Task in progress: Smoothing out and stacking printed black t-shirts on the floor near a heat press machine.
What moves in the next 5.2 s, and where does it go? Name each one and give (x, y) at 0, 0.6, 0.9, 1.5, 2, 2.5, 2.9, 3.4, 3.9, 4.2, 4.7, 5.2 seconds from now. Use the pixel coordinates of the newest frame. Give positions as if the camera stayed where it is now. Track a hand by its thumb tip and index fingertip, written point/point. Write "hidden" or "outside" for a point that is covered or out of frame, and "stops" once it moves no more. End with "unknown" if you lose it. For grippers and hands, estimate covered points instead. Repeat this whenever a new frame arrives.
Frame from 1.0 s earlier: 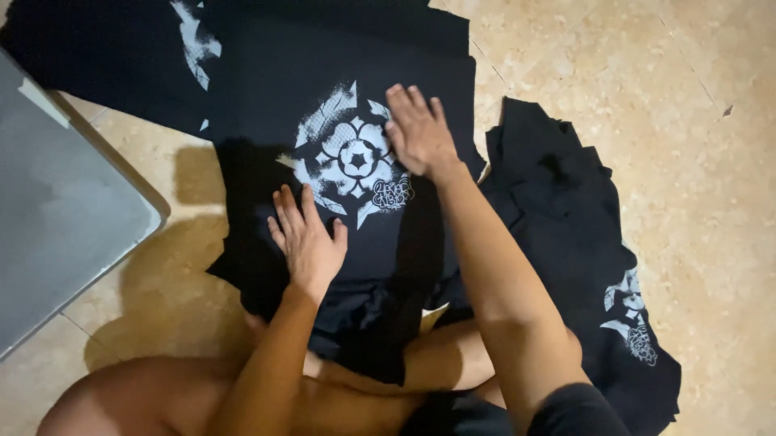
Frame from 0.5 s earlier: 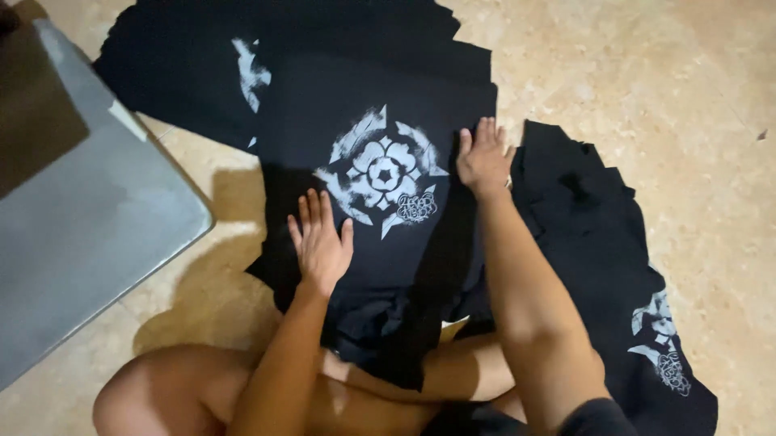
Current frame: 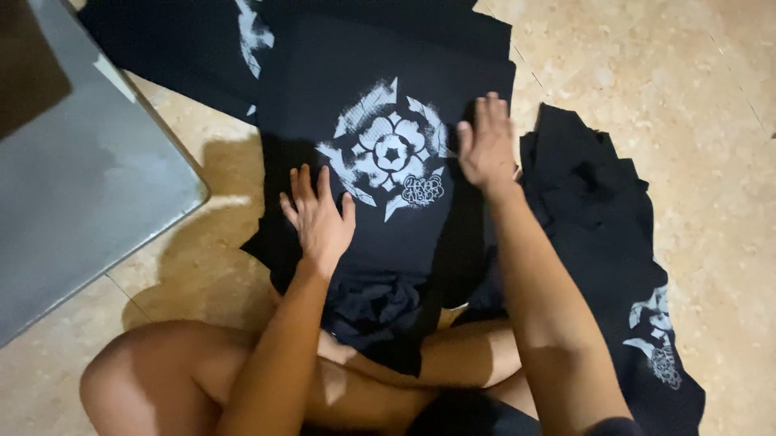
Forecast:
right hand: (461, 124)/(480, 99) (375, 189)/(389, 154) (372, 187)/(388, 154) (373, 185)/(388, 152) (363, 195)/(390, 176) (390, 187)/(408, 156) (371, 177)/(388, 139) (379, 170)/(402, 132) (366, 202)/(381, 158) (379, 212)/(385, 211) (410, 400)/(408, 398) (383, 181)/(383, 149)

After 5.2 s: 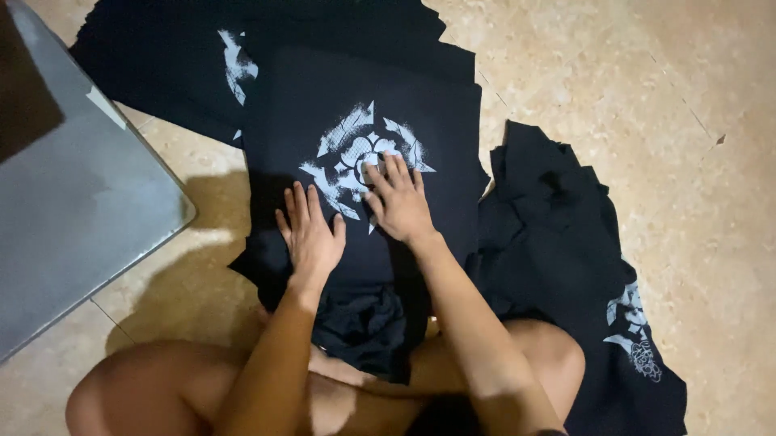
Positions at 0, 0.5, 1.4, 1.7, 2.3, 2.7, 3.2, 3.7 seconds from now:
right hand: (366, 194)/(365, 164) (410, 174)/(429, 148) (431, 196)/(454, 170) (431, 174)/(452, 145) (436, 155)/(456, 140) (426, 162)/(443, 139) (416, 185)/(435, 150) (435, 188)/(460, 153)

